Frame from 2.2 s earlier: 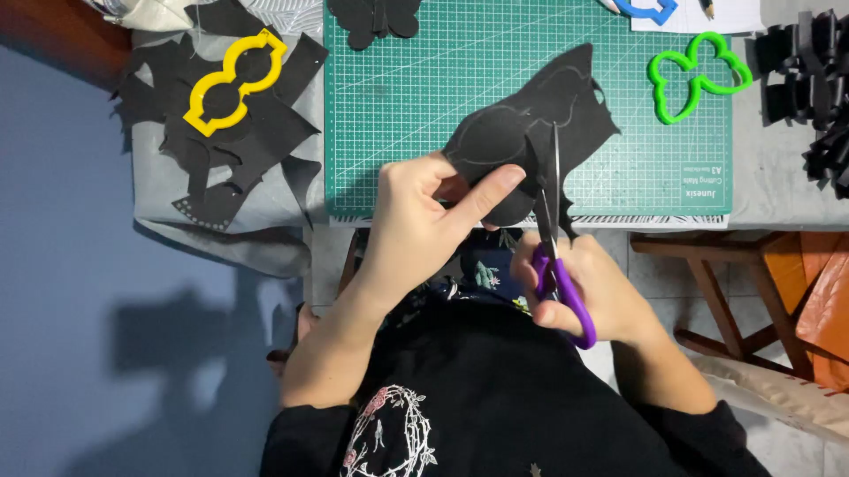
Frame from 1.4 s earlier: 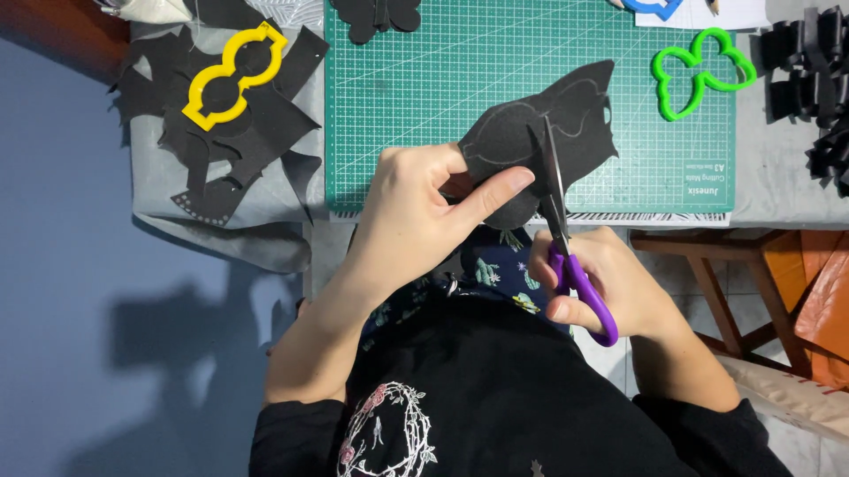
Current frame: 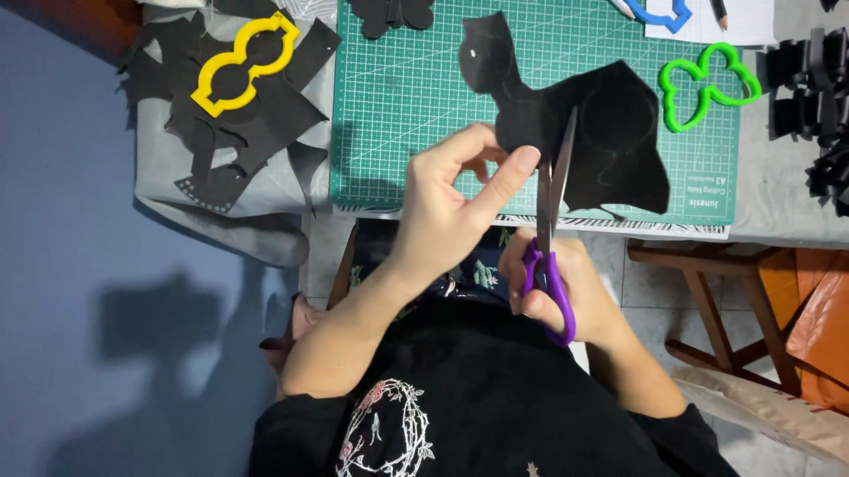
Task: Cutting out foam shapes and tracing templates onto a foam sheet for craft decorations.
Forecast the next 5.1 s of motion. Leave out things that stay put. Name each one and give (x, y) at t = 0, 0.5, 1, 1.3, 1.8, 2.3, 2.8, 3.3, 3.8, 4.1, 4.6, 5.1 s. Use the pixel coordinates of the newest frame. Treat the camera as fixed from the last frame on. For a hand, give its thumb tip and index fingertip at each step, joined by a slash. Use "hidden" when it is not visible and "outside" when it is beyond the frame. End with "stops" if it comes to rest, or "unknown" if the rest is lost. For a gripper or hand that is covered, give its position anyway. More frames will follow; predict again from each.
black foam sheet with traced outlines: (577, 133) (584, 159) (584, 161) (587, 162) (584, 160) (586, 151) (583, 153) (577, 151) (585, 156) (579, 163) (570, 161) (568, 174)
left hand: (532, 155)/(525, 165) (527, 181)/(504, 187) (531, 183)/(511, 190) (531, 184)/(510, 186) (533, 185)/(511, 187) (541, 186)/(506, 195) (542, 193)/(513, 200) (543, 193)/(512, 198) (541, 184)/(515, 195) (543, 184)/(520, 194) (534, 182)/(510, 193) (526, 180)/(509, 161)
right hand: (517, 306)/(518, 292) (529, 319)/(536, 283) (528, 317)/(535, 286) (529, 318)/(541, 288) (529, 316)/(546, 294) (534, 310)/(527, 285) (530, 306)/(516, 281) (531, 307)/(515, 286) (523, 311)/(526, 290) (532, 311)/(525, 280) (528, 309)/(533, 295) (517, 317)/(530, 300)

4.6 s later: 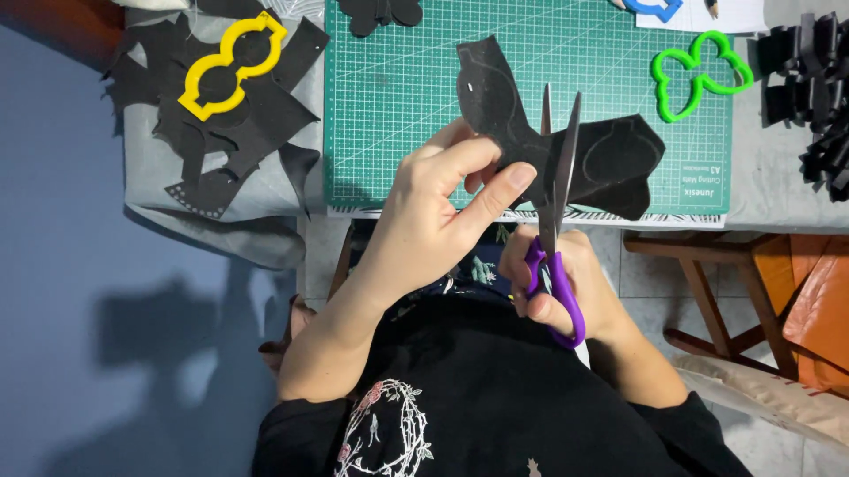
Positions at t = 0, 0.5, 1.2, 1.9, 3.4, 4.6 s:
purple-handled scissors: (549, 235) (545, 241) (549, 234) (554, 244) (565, 241) (573, 247)
black foam sheet with traced outlines: (564, 156) (562, 170) (558, 172) (553, 175) (558, 176) (555, 185)
left hand: (528, 179)/(504, 191) (520, 177)/(502, 158) (523, 182)/(504, 81) (522, 191)/(506, 69) (531, 197)/(552, 65) (524, 223)/(571, 96)
right hand: (526, 307)/(531, 292) (515, 314)/(528, 297) (524, 311)/(523, 281) (527, 319)/(541, 299) (543, 328)/(555, 295) (563, 335)/(590, 305)

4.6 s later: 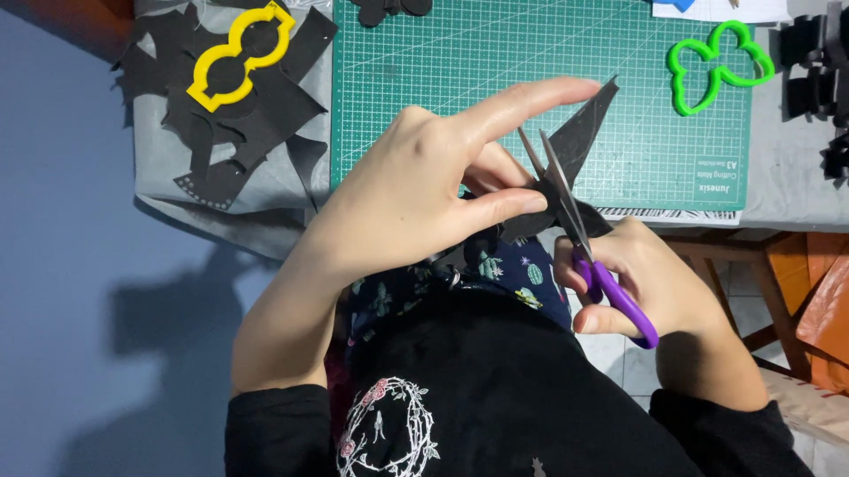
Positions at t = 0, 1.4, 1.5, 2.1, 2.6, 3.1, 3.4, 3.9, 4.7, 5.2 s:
purple-handled scissors: (581, 242) (556, 240) (552, 237) (546, 234) (545, 237) (546, 238) (546, 234) (549, 230) stops
left hand: (531, 218)/(583, 86) (524, 186)/(519, 155) (523, 185)/(525, 169) (526, 192)/(526, 176) (532, 200)/(532, 182) (536, 199)/(536, 181) (547, 185)/(534, 165) (550, 179)/(544, 173) (556, 166)/(541, 153) (554, 175)/(548, 165)
right hand: (570, 332)/(597, 302) (534, 323)/(549, 294) (523, 319)/(542, 286) (511, 304)/(522, 280) (517, 307)/(516, 283) (508, 301)/(518, 286) (505, 300)/(520, 286) (511, 294)/(520, 268) (503, 293)/(524, 280) (521, 299)/(517, 273)

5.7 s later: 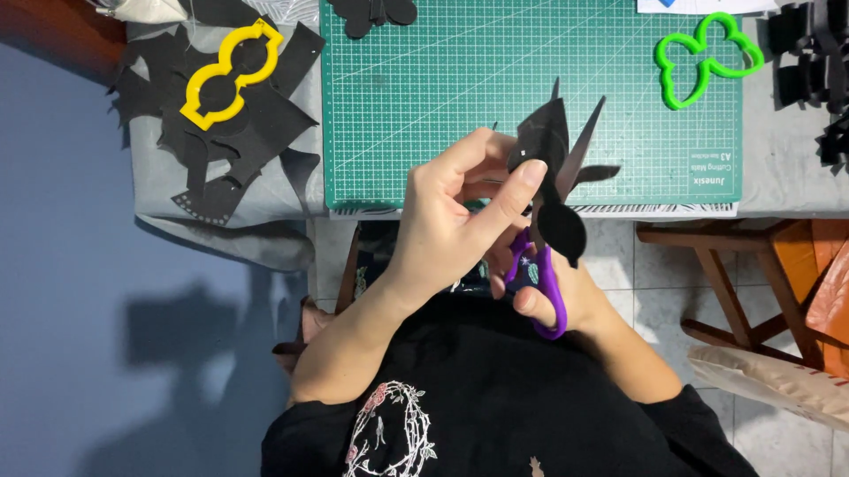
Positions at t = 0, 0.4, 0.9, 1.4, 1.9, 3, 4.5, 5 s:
purple-handled scissors: (544, 225) (545, 226) (545, 219) (549, 219) (559, 214) (564, 218) stops
right hand: (518, 305)/(503, 268) (516, 302)/(510, 268) (517, 298)/(495, 246) (516, 293)/(510, 267) (532, 295)/(508, 259) (538, 300)/(537, 275) (540, 299)/(542, 275) (540, 306)/(559, 284)

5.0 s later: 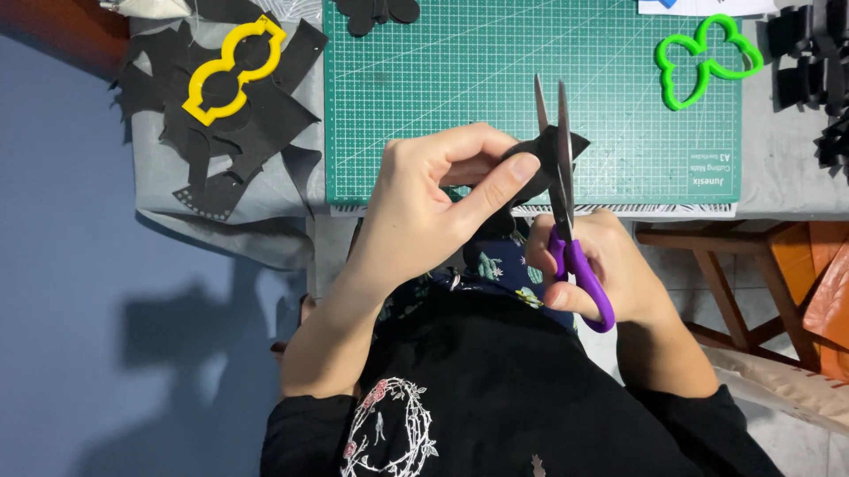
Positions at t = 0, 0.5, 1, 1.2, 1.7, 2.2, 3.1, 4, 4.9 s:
purple-handled scissors: (564, 219) (560, 213) (563, 216) (563, 216) (560, 215) (555, 198) (556, 189) (585, 158) (674, 166)
black foam sheet with traced outlines: (544, 162) (549, 176) (543, 178) (542, 178) (545, 178) (553, 184) (521, 175) (530, 167) (530, 167)
black foam bow cutout: hidden hidden hidden hidden hidden (545, 209) (525, 155) (510, 124) hidden
left hand: (529, 171)/(531, 168) (536, 175)/(538, 174) (531, 174)/(530, 177) (530, 174)/(528, 181) (535, 167)/(534, 171) (547, 171)/(544, 177) (530, 132)/(529, 126) (534, 93)/(530, 91) unknown
right hand: (539, 303)/(558, 282) (546, 309)/(543, 269) (541, 307)/(555, 275) (540, 306)/(557, 276) (529, 299)/(549, 274) (533, 290)/(522, 270) (526, 271)/(539, 244) (563, 228)/(603, 216) (627, 208)/(633, 217)

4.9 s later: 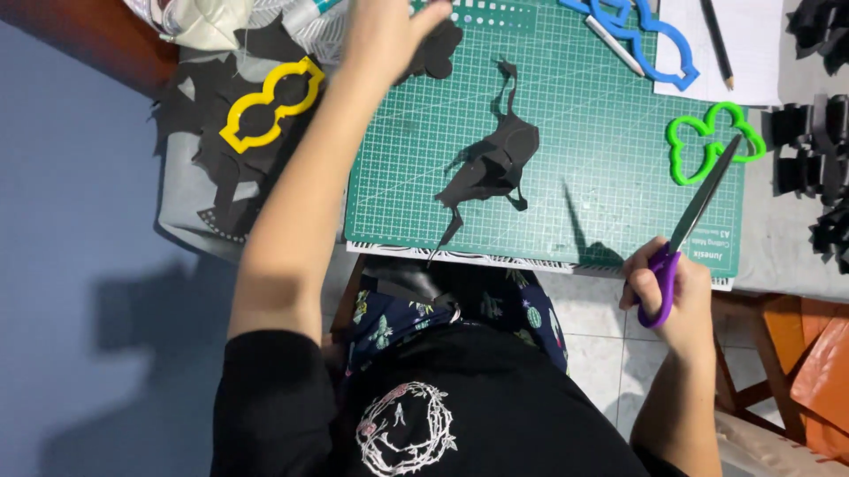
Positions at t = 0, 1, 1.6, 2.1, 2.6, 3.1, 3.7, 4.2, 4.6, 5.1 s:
purple-handled scissors: (679, 238) (650, 137) (637, 169) (645, 166) (612, 207) (537, 258) (542, 255) (544, 256) (548, 263) (551, 267)
black foam sheet with traced outlines: (494, 162) (524, 165) (499, 120) (516, 141) (496, 133) (517, 152) (525, 151) stops
right hand: (632, 272)/(636, 280) (572, 163)/(605, 170) (558, 206)/(596, 210) (558, 191)/(596, 203) (563, 249)/(569, 242) (502, 326)/(513, 281) (502, 322)/(516, 283) (501, 319)/(520, 292) (507, 332)/(524, 302) (522, 347)/(520, 315)

